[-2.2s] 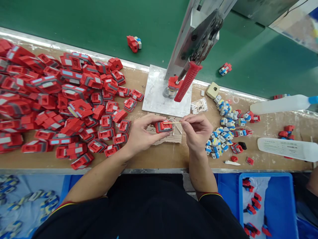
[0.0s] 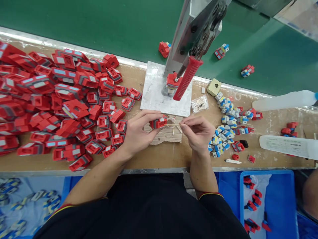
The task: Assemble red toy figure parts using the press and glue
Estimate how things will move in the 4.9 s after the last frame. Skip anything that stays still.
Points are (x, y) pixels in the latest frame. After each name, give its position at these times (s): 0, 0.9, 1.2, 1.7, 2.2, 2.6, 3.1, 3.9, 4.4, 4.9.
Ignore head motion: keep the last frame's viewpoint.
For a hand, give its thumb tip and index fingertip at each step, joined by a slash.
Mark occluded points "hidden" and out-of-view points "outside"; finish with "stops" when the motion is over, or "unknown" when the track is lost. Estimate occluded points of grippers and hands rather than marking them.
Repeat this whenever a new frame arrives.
red toy head shell: (158, 122) (157, 121) (159, 122) (158, 123) (152, 117) (153, 118) (157, 120) (164, 124) (163, 121) (161, 124)
blue, white and yellow toy body: (220, 98) (220, 98) (220, 98) (220, 98) (220, 98) (220, 97) (227, 106) (177, 130) (170, 129) (168, 134)
left hand: (164, 124)/(165, 118) (163, 123)/(163, 116) (162, 123)/(165, 118) (162, 123)/(164, 118) (162, 124)/(155, 110) (154, 123)/(149, 103) (151, 119)/(155, 109) (160, 123)/(165, 114) (162, 126)/(161, 115) (164, 133)/(164, 120)
right hand: (180, 123)/(183, 128) (178, 121)/(179, 126) (183, 126)/(185, 129) (183, 124)/(186, 128) (208, 116)/(206, 112) (218, 103)/(220, 95) (219, 104)/(222, 98) (162, 139)/(178, 121) (157, 136)/(168, 124) (159, 137)/(167, 128)

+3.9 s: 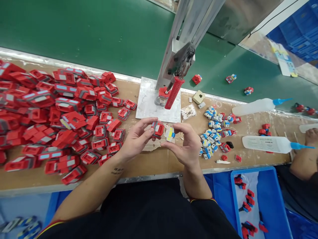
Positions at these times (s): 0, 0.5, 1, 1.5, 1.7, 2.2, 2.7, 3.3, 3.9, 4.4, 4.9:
red toy head shell: (158, 129) (157, 127) (156, 130) (161, 138) (163, 143) (161, 141) (129, 88) (158, 85) (159, 85) (147, 82) (153, 85)
blue, white and yellow toy body: (170, 134) (164, 134) (162, 137) (164, 148) (164, 154) (160, 152) (131, 98) (159, 93) (159, 94) (148, 91) (152, 93)
press lever with red grip: (174, 93) (174, 93) (174, 93) (174, 93) (174, 93) (174, 93) (174, 93) (202, 93) outside stops
assembled red-headed toy figure: (163, 93) (163, 93) (163, 93) (163, 93) (163, 93) (163, 93) (163, 93) (163, 93) (163, 93) (184, 104) (218, 123)
left hand: (155, 128)/(159, 121) (157, 131)/(155, 122) (158, 137)/(158, 126) (162, 150)/(163, 132) (163, 163)/(164, 138) (167, 168)/(164, 134) (139, 107)/(124, 85) (163, 101)/(155, 83) (164, 100)/(154, 82) (156, 98)/(146, 80) (156, 98)/(150, 80)
right hand: (157, 143)/(170, 126) (153, 140)/(161, 129) (154, 141)/(161, 132) (167, 158)/(171, 126) (166, 167)/(165, 134) (161, 161)/(164, 135) (165, 124)/(163, 107) (230, 127)/(190, 100) (181, 85)/(182, 83) (183, 106)/(180, 101) (214, 120)/(195, 106)

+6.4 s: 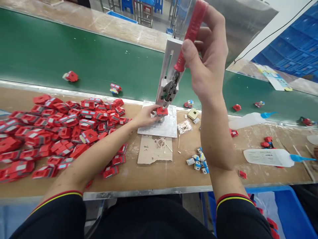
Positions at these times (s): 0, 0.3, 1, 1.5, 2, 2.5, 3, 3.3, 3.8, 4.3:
press lever with red grip: (191, 35) (177, 106) (169, 118) (170, 117) (170, 117) (168, 119) (165, 117) (164, 113) stops
red toy head shell: (124, 121) (124, 121) (124, 121) (124, 121) (124, 121) (124, 121) (124, 121) (124, 121) (124, 121) (137, 125)
left hand: (160, 118)/(163, 108) (160, 118)/(164, 109) (162, 118)/(164, 110) (162, 117)/(164, 110) (162, 117)/(164, 109) (162, 117)/(164, 110) (160, 118)/(165, 111) (160, 118)/(164, 111) (128, 124)/(136, 117) (134, 124)/(136, 122)
right hand: (188, 41)/(188, 9) (175, 108)/(172, 89) (165, 124)/(160, 118) (167, 123)/(161, 118) (169, 122)/(160, 116) (166, 125)/(158, 119) (156, 127)/(160, 124) (156, 122)/(159, 119) (185, 147)/(182, 145) (160, 148)/(159, 149)

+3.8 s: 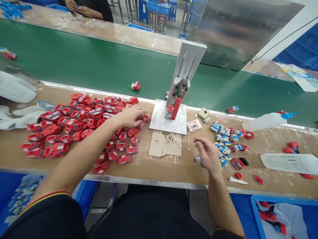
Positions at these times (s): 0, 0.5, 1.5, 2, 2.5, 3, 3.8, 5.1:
wooden cotton swab: (177, 143) (178, 140) (182, 133) (174, 136) (173, 136) (175, 135) (177, 135) (173, 134)
red toy head shell: (146, 118) (152, 120) (162, 129) (166, 134) (166, 134) (164, 132) (162, 128) (163, 129)
left hand: (142, 120)/(148, 114) (146, 120)/(148, 119) (169, 141)/(166, 131) (172, 146)/(170, 136) (171, 146)/(170, 137) (170, 142)/(169, 136) (166, 139)/(165, 133) (167, 140)/(167, 135)
right hand: (195, 142)/(191, 141) (170, 143)/(168, 144) (188, 130)/(192, 133) (178, 134)/(183, 137) (177, 135)/(181, 138) (180, 135)/(183, 138) (180, 135)/(182, 138) (176, 135)/(180, 139)

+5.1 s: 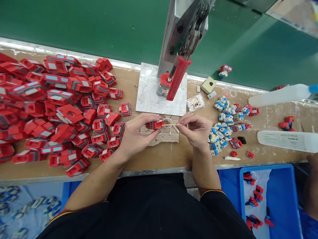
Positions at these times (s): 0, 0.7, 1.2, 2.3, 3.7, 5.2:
press lever with red grip: (178, 78) (178, 78) (178, 78) (178, 78) (178, 78) (245, 44)
red toy head shell: (155, 124) (145, 114) (145, 113) (156, 124) (163, 139) (154, 88)
blue, white and yellow toy body: (219, 106) (219, 106) (221, 104) (171, 131) (166, 154) (152, 94)
left hand: (161, 128)/(161, 122) (152, 120)/(147, 109) (151, 120)/(143, 106) (161, 128)/(161, 119) (168, 163)/(170, 143) (149, 100)/(167, 92)
right hand: (174, 124)/(179, 127) (172, 128)/(170, 128) (222, 108)/(220, 103) (164, 137)/(170, 127) (172, 161)/(163, 126) unknown

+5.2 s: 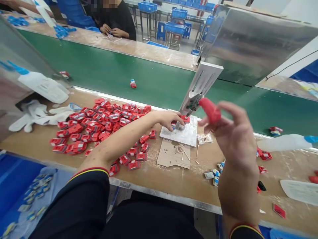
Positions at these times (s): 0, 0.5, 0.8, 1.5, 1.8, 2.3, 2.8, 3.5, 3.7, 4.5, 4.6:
red toy head shell: (185, 119) (185, 119) (183, 128) (191, 143) (193, 144) (193, 145) (208, 152) (210, 149) (210, 149) hidden hidden
blue, white and yellow toy body: hidden hidden (182, 136) (189, 150) (191, 150) (192, 153) (206, 157) (206, 154) stops
press lever with red grip: (210, 112) (218, 64) (218, 64) (218, 64) (218, 64) (218, 64) (218, 64) (218, 64) (218, 60) (197, 124) (196, 124)
red toy head shell: (175, 123) (166, 124) (173, 136) (178, 150) (179, 150) (179, 152) (171, 123) (182, 118) stops
blue, white and yellow toy body: (173, 126) (169, 127) (169, 139) (172, 153) (174, 153) (174, 156) (169, 129) (180, 123) (182, 123) hidden hidden
left hand: (170, 130)/(183, 127) (169, 131)/(178, 125) (169, 145)/(179, 136) (170, 161)/(188, 150) (172, 162)/(192, 147) (172, 164)/(194, 145) (172, 135)/(173, 122) (182, 125)/(181, 115) (184, 126)/(183, 115) stops
right hand: (242, 126)/(215, 105) (207, 113)/(207, 104) (180, 140)/(185, 125) (182, 158)/(184, 139) (184, 158)/(186, 139) (185, 162)/(187, 142) (205, 158)/(205, 148) (225, 100)/(234, 84) (213, 68)/(219, 47) (200, 126)/(200, 110) (197, 126)/(198, 109)

